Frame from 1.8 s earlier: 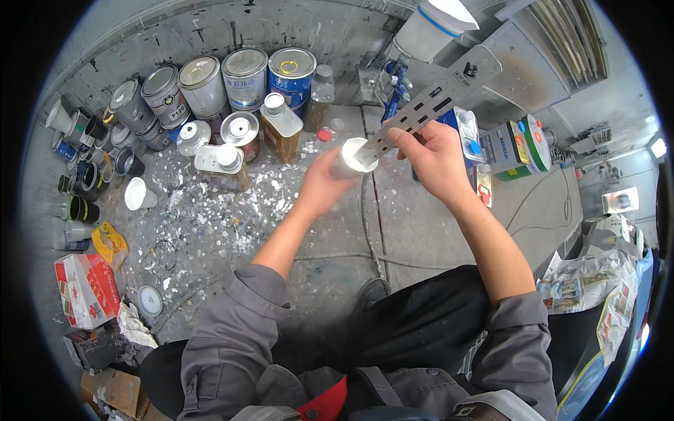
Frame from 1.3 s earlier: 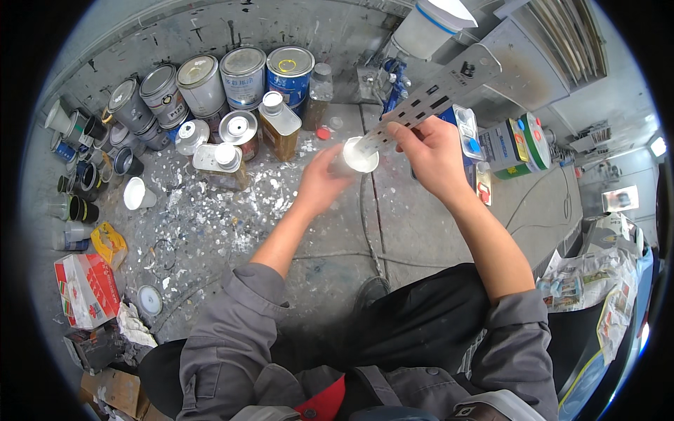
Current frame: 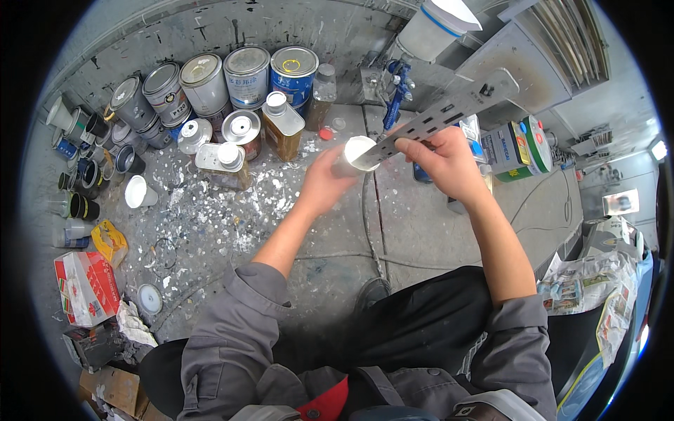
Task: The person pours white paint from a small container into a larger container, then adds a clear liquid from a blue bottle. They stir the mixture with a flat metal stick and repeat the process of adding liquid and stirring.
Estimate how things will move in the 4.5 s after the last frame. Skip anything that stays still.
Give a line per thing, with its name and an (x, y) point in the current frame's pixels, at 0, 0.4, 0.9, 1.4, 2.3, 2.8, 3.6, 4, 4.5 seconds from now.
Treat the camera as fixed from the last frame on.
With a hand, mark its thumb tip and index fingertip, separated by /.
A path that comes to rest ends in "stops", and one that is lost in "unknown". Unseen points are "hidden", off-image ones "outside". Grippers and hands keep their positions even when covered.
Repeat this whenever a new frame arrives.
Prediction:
flat slotted metal stirring stick: (434, 119) (444, 119) (433, 108) (427, 106) (434, 103) (441, 100) (440, 116) (434, 108) (439, 128)
right hand: (400, 146)/(395, 140) (408, 141)/(400, 130) (401, 134)/(399, 133) (394, 130)/(394, 136) (401, 129)/(400, 127) (407, 123)/(405, 120) (404, 138)/(396, 127) (402, 135)/(401, 133) (401, 148)/(392, 136)

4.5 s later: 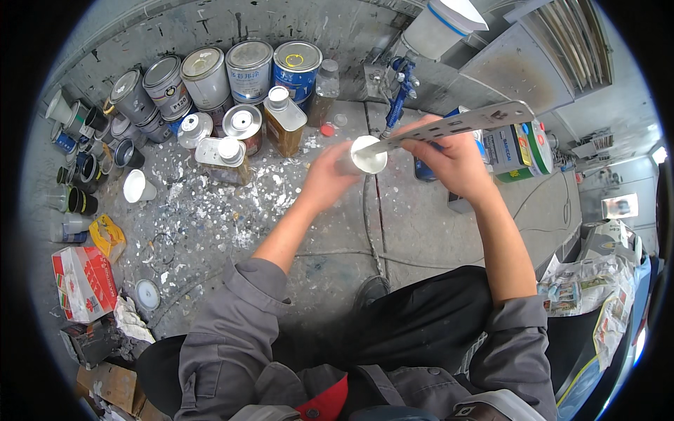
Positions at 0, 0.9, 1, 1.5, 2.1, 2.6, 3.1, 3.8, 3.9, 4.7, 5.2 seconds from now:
small plastic mixing cup: (364, 157) (364, 155) (363, 155) (363, 152) (364, 151) (346, 140) (355, 140) (397, 62) (404, 27) outside outside
flat slotted metal stirring stick: (444, 126) (438, 105) (437, 106) (441, 104) (444, 102) (471, 106) (509, 115) (562, 85) (568, 63) (563, 27) (554, 32)
left hand: (359, 179)/(354, 145) (359, 179)/(355, 145) (359, 179)/(354, 145) (359, 179)/(354, 143) (358, 175)/(351, 140) (344, 164)/(333, 131) (353, 164)/(341, 131) (396, 88)/(385, 59) (407, 56)/(395, 30) outside outside
right hand: (405, 145)/(396, 134) (406, 131)/(405, 132) (404, 132)/(404, 134) (407, 129)/(405, 127) (407, 123)/(405, 126) (460, 105)/(450, 98) (497, 114)/(488, 99) (553, 77)/(538, 60) (562, 54)/(548, 39) (554, 16)/(542, 8) (541, 22)/(532, 16)

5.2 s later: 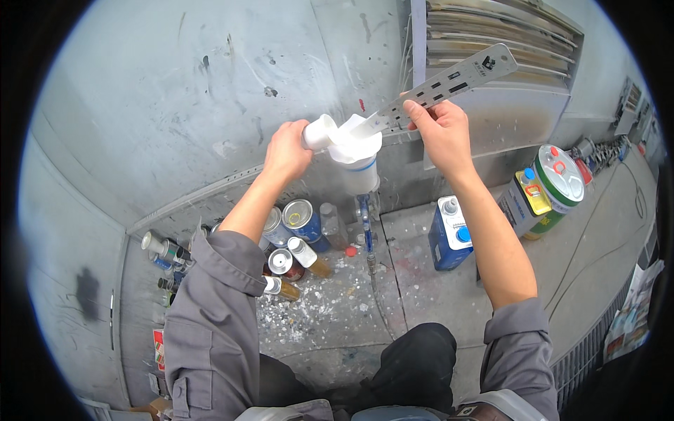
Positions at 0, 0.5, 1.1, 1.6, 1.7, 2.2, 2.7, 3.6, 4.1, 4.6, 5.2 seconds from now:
small plastic mixing cup: (319, 133) (326, 128) (344, 121) (344, 122) (344, 125) (340, 128) (338, 128) (291, 149) (277, 327) (262, 326) (262, 326)
flat slotted metal stirring stick: (432, 92) (433, 95) (437, 97) (432, 97) (431, 99) (436, 100) (429, 103) (292, 143) (277, 306) (268, 316) (266, 312)
left hand: (305, 149)/(308, 127) (308, 142)/(314, 117) (319, 122)/(335, 102) (317, 124)/(332, 104) (318, 126)/(332, 106) (316, 128)/(327, 110) (313, 130)/(324, 112) (300, 179)/(291, 154) (292, 337)/(282, 322) (250, 317)/(237, 310) (242, 310)/(229, 300)
right hand: (406, 103)/(402, 98) (408, 107)/(404, 102) (410, 109)/(406, 104) (407, 111)/(403, 107) (405, 112)/(402, 108) (411, 114)/(407, 110) (402, 119)/(396, 111) (300, 120)/(304, 119) (274, 318)/(281, 317) (262, 323)/(262, 320) (259, 320)/(260, 317)

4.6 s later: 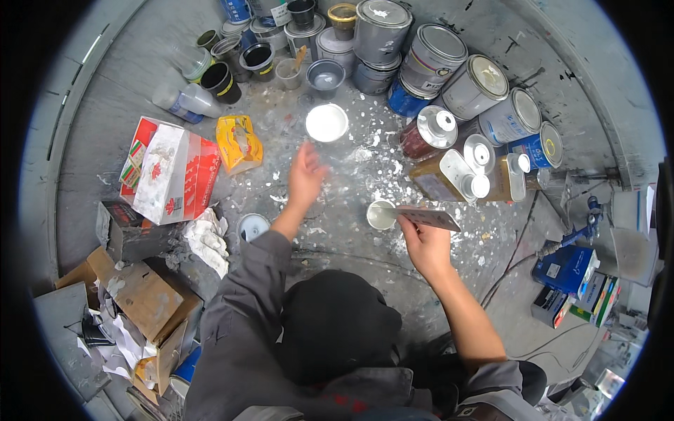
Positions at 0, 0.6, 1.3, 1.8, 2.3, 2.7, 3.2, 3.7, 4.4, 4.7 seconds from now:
flat slotted metal stirring stick: (419, 217) (440, 221) (436, 212) (436, 209) (435, 209) (434, 209) (436, 209) (438, 210) (433, 243) (409, 260)
plastic cup of white paint: (326, 124) (323, 138) (358, 205) (372, 212) (376, 212) (378, 212) (380, 213) (383, 216) (363, 204) (370, 205)
left hand: (328, 168)/(312, 145) (335, 155)/(317, 126) (346, 215)/(341, 171) (349, 212)/(357, 177) (346, 208)/(360, 176) (344, 206)/(363, 175) (343, 206)/(366, 176) (342, 207)/(370, 180) (354, 212)/(348, 173) (361, 211)/(355, 172)
right hand: (399, 219)/(398, 212) (416, 223)/(415, 215) (415, 222)/(418, 228) (416, 220)/(419, 230) (416, 222)/(416, 225) (415, 222)/(417, 227) (417, 222)/(417, 224) (419, 223)/(420, 226) (415, 245)/(415, 235) (409, 254)/(400, 243)

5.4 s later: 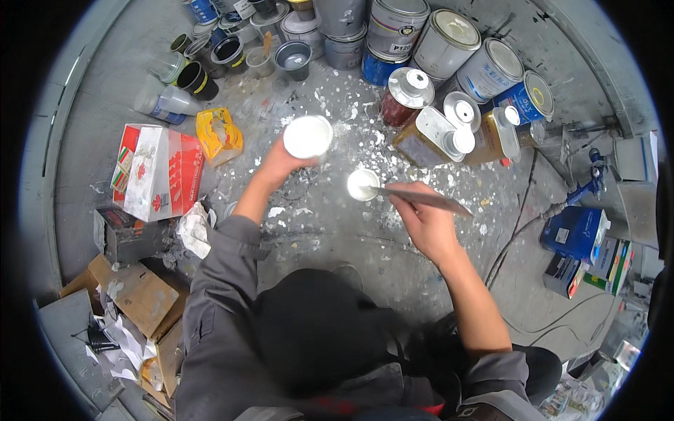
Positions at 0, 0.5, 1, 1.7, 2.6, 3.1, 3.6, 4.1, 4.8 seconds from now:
small plastic mixing cup: (363, 185) (363, 185) (363, 185) (468, 190) (555, 269) (547, 269) (555, 279) (558, 282) (559, 286)
flat slotted metal stirring stick: (415, 197) (412, 212) (424, 186) (609, 160) (599, 225) (591, 248) (599, 271) (608, 277) (611, 280)
plastic cup of white paint: (307, 139) (328, 83) stops
small dark metal can with red handle: (563, 276) (563, 276) (563, 276) (563, 276) (569, 281) (595, 334) (596, 342) (599, 342) (607, 339)
left hand: (317, 161)/(306, 127) (337, 105)/(322, 78) (346, 197)/(357, 175) (450, 218)/(471, 187) (539, 280)/(548, 258) (530, 274)/(542, 254) (536, 283)/(549, 264) (537, 285)/(552, 267) (539, 290)/(554, 272)
right hand: (393, 199)/(389, 191) (394, 208)/(388, 192) (395, 189)/(394, 186) (591, 198)/(581, 195) (564, 278)/(575, 281) (586, 335)/(593, 316) (585, 329)/(592, 313) (586, 327)/(591, 311) (590, 325)/(596, 304)

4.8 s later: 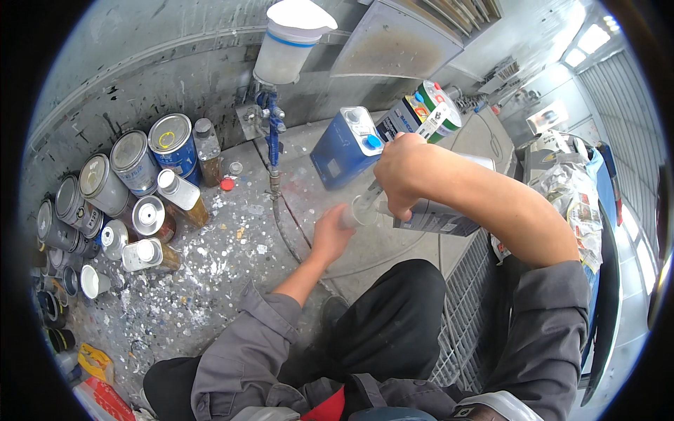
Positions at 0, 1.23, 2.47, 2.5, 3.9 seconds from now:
small plastic mixing cup: (359, 213) (328, 213) (308, 207) (310, 207) (348, 209)
flat slotted metal stirring stick: (414, 139) (364, 143) (333, 112) (335, 111) (401, 137)
small dark metal can with red handle: (442, 207) (408, 197) (398, 149) stops
large blue rectangular can: (345, 147) (345, 147) (342, 147) (343, 148) (459, 227)
left hand: (353, 231)/(348, 206) (330, 227)/(320, 202) (316, 222)/(302, 197) (316, 221)/(303, 197) (347, 232)/(339, 201)
right hand: (413, 213)/(404, 187) (406, 195)/(415, 183) (343, 151)/(362, 130) (345, 152)/(362, 130) (440, 222)/(420, 202)

